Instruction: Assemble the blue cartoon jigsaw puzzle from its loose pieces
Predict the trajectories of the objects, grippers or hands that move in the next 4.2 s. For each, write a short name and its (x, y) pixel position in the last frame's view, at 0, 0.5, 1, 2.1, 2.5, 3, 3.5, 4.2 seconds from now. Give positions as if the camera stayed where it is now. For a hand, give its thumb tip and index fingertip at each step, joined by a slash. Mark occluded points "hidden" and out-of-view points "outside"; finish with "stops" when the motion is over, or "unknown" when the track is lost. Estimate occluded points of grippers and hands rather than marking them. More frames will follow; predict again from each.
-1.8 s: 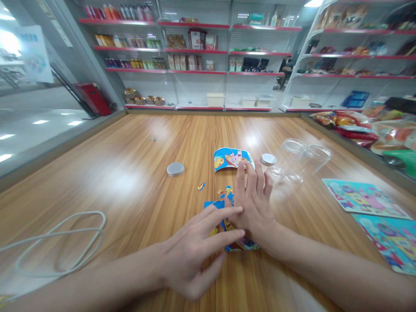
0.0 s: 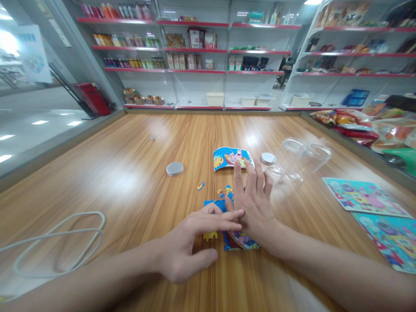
blue and orange puzzle piece: (200, 185) (200, 185) (200, 185) (200, 185) (200, 185) (203, 192) (203, 195) (203, 196)
left hand: (215, 259)/(246, 229) (214, 259)/(241, 223) (215, 258)/(243, 221) (198, 192)/(206, 184) (198, 194)/(200, 179) (199, 189)/(201, 189) (200, 191)/(201, 194) (200, 194)/(199, 193)
right hand: (236, 191)/(237, 160) (234, 192)/(237, 161) (234, 192)/(236, 161) (233, 192)/(229, 175) (226, 195)/(222, 186) (226, 195)/(223, 188) (234, 191)/(228, 182) (233, 189)/(229, 183)

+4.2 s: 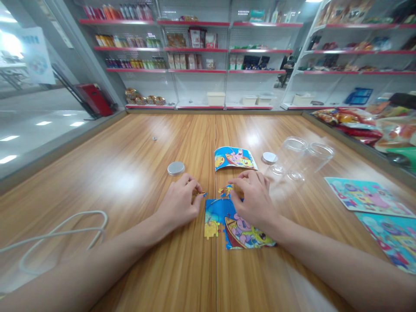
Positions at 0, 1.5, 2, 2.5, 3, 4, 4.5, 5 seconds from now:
blue and orange puzzle piece: (204, 195) hidden hidden hidden hidden (220, 226) stops
left hand: (201, 194)/(201, 193) (215, 224)/(222, 216) (213, 230)/(221, 217) (213, 230)/(220, 217) (213, 230)/(219, 218) (213, 232)/(221, 218) (214, 231)/(221, 219) (215, 232)/(222, 216)
right hand: (234, 189)/(230, 183) (225, 219)/(228, 221) (226, 222)/(225, 224) (225, 222)/(226, 224) (223, 223)/(224, 224) (236, 231)/(237, 235) (235, 228)/(237, 233) (241, 191)/(230, 177)

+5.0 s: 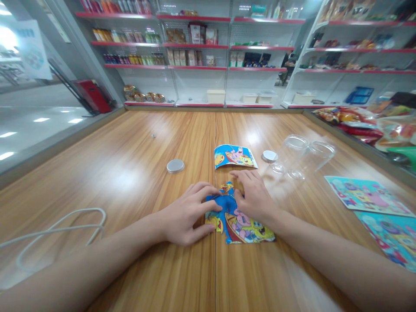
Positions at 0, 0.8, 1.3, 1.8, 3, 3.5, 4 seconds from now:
yellow patterned puzzle piece: (222, 189) (224, 191) (218, 203) (217, 211) (219, 236) (218, 232) (217, 228)
left hand: (215, 230)/(222, 214) (214, 230)/(221, 213) (206, 219)/(221, 212) (206, 217)/(213, 216) stops
right hand: (240, 190)/(230, 175) (230, 196)/(219, 183) (225, 204)/(222, 205) (224, 214)/(222, 215) (224, 239)/(228, 237) (227, 195)/(233, 203) (225, 231)/(225, 237)

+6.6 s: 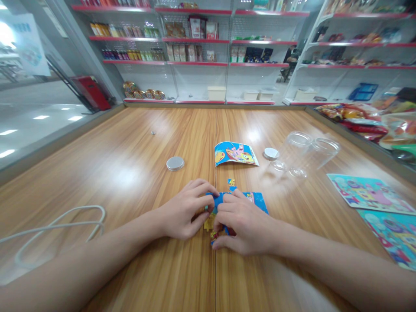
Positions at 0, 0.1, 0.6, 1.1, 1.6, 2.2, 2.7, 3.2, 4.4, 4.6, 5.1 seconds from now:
blue cartoon jigsaw puzzle: (237, 213) (237, 213) (237, 213) (237, 213) (237, 213) (236, 213) (235, 203) (235, 209) stops
yellow patterned puzzle piece: (213, 239) (213, 239) (213, 237) (215, 233) (215, 233) (216, 227) (217, 222) (217, 222) hidden hidden hidden
yellow and blue puzzle piece: (231, 182) (231, 182) (231, 182) (231, 182) (231, 182) (231, 182) (231, 182) (229, 176) (211, 202) (212, 201) (211, 223)
left hand: (207, 215)/(213, 215) (207, 215)/(212, 215) (207, 216)/(212, 214) (207, 215)/(213, 214) (207, 215)/(212, 214) (215, 225)/(211, 216) (216, 213)/(215, 204) (214, 217)/(220, 207) (206, 204)/(222, 202) stops
right hand: (213, 249)/(220, 234) (213, 248)/(218, 234) (215, 245)/(218, 236) (215, 241)/(222, 232) (215, 240)/(229, 239) (214, 241)/(226, 240) (240, 176)/(233, 170) (232, 180)/(231, 173) (220, 204)/(215, 206) (226, 204)/(215, 203) (216, 230)/(228, 223)

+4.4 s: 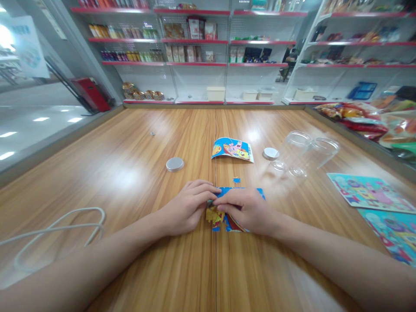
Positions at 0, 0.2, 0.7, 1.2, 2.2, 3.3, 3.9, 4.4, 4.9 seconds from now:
yellow and blue puzzle piece: (211, 203) (212, 202) (211, 224) (211, 225) (210, 229) (210, 229) hidden hidden hidden
plain blue puzzle piece: (237, 180) (237, 180) (237, 180) (237, 180) hidden (232, 183) (223, 223) (221, 226) (220, 228)
left hand: (206, 204)/(222, 203) (205, 203)/(221, 202) (206, 205)/(221, 204) (208, 208)/(220, 206) (208, 212)/(220, 207) (216, 225)/(220, 209) stops
right hand: (220, 205)/(215, 207) (227, 204)/(216, 204) (216, 231)/(228, 224) (213, 230)/(219, 230) (231, 188)/(223, 186) (233, 186)/(231, 183) (230, 222)/(227, 225) (225, 229)/(225, 226) (224, 229)/(229, 232)

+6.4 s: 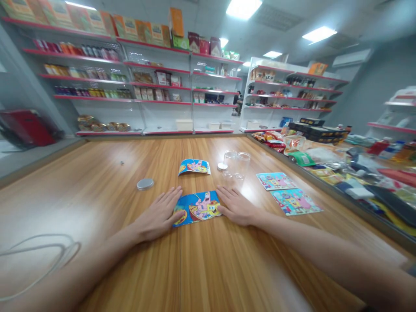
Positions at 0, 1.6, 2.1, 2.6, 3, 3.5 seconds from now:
curled cartoon reference picture: (194, 167) (192, 170) (193, 186) (196, 181) stops
clear plastic jar: (229, 164) (229, 164) (229, 164) (229, 164) (229, 164) (219, 151)
right hand: (218, 207)/(215, 191) (197, 175)/(197, 169) (202, 188)/(195, 180) (233, 126)/(252, 129) (228, 136)/(233, 140) (217, 150)/(217, 138)

